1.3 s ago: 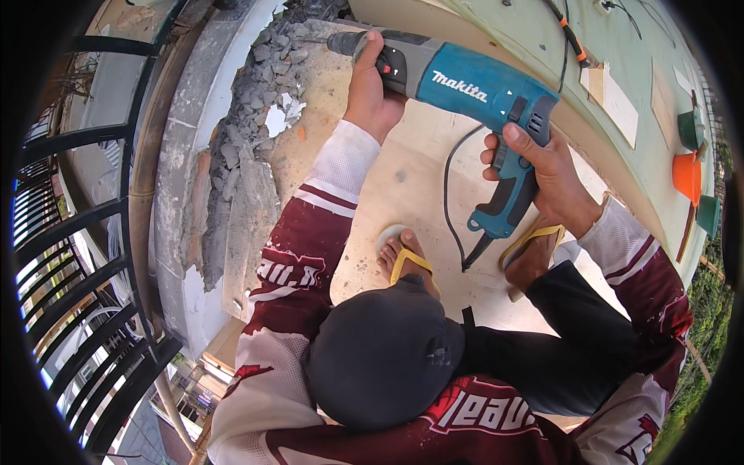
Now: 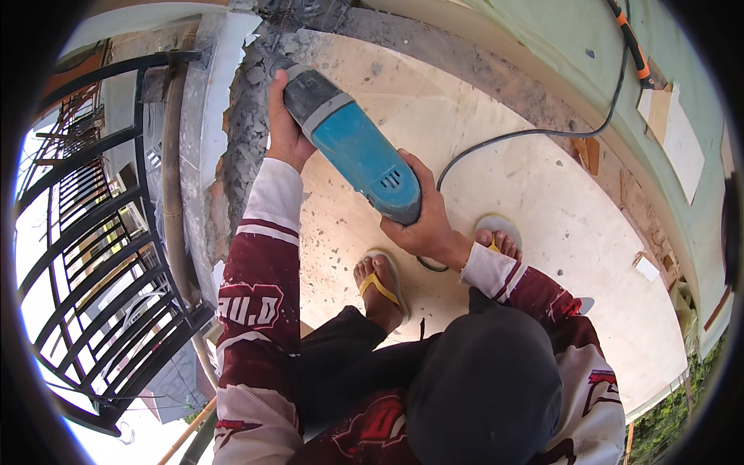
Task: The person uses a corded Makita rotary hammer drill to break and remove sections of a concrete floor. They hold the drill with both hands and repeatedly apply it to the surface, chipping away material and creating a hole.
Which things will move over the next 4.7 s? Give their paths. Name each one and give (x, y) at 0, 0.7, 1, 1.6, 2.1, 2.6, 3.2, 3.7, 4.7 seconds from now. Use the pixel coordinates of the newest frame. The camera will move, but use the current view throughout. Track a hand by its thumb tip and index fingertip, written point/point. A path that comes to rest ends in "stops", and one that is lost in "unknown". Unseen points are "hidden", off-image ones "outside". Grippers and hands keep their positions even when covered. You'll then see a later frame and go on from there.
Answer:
teal Makita rotary hammer drill: (351, 142) (313, 114) (395, 120) (391, 111) (367, 48) outside (363, 71) (419, 120) (420, 89)
left hand: (275, 70)/(309, 72) (247, 59)/(307, 51) (305, 53)/(341, 54) (317, 51)/(329, 57) (278, 23)/(320, 11) (244, 13)/outside (286, 53)/(314, 40) (348, 62)/(358, 70) (343, 33)/(353, 41)
right hand: (385, 215)/(400, 147) (365, 189)/(361, 108) (433, 194)/(444, 142) (416, 164)/(424, 145) (416, 97)/(429, 71) (340, 14)/outside (407, 126)/(418, 94) (445, 183)/(456, 159) (448, 128)/(455, 123)

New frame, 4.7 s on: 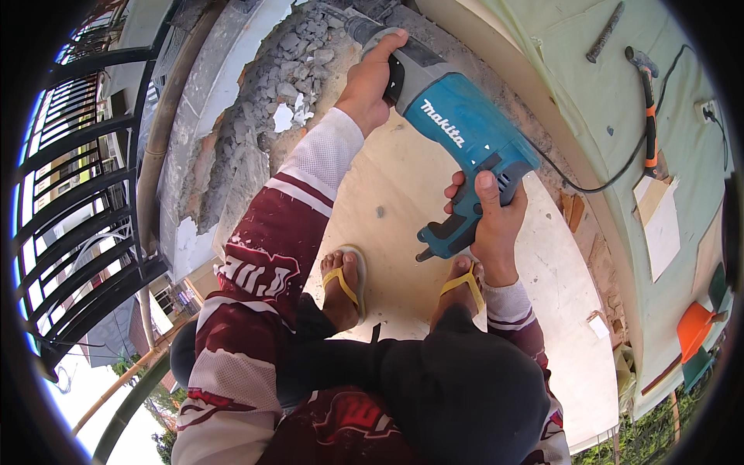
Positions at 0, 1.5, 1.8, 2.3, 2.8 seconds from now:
teal Makita rotary hammer drill: (453, 116) (407, 136) (369, 112) (309, 113) (275, 48)
left hand: (400, 34)/(400, 44) (352, 46)/(377, 55) (326, 29)/(351, 45) (278, 37)/(343, 46) (277, 49)/(308, 22)
right hand: (475, 164)/(477, 159) (399, 221)/(443, 165) (366, 186)/(411, 136) (320, 199)/(355, 124) (302, 120)/(321, 41)

